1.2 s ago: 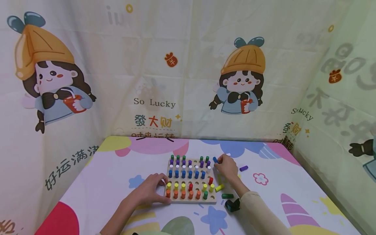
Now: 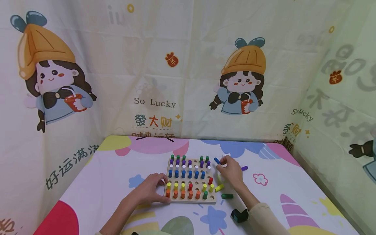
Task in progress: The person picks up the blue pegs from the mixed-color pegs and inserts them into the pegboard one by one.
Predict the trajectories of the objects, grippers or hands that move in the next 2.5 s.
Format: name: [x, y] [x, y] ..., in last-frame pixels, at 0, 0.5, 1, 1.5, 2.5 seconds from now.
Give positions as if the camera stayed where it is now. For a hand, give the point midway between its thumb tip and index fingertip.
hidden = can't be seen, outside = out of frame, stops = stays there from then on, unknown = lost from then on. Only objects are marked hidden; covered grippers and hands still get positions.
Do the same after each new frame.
blue peg: [217, 161] [216, 165] [214, 169] [213, 173] [210, 174]
right hand: [219, 167] [220, 169] [219, 173] [216, 175] [210, 174]

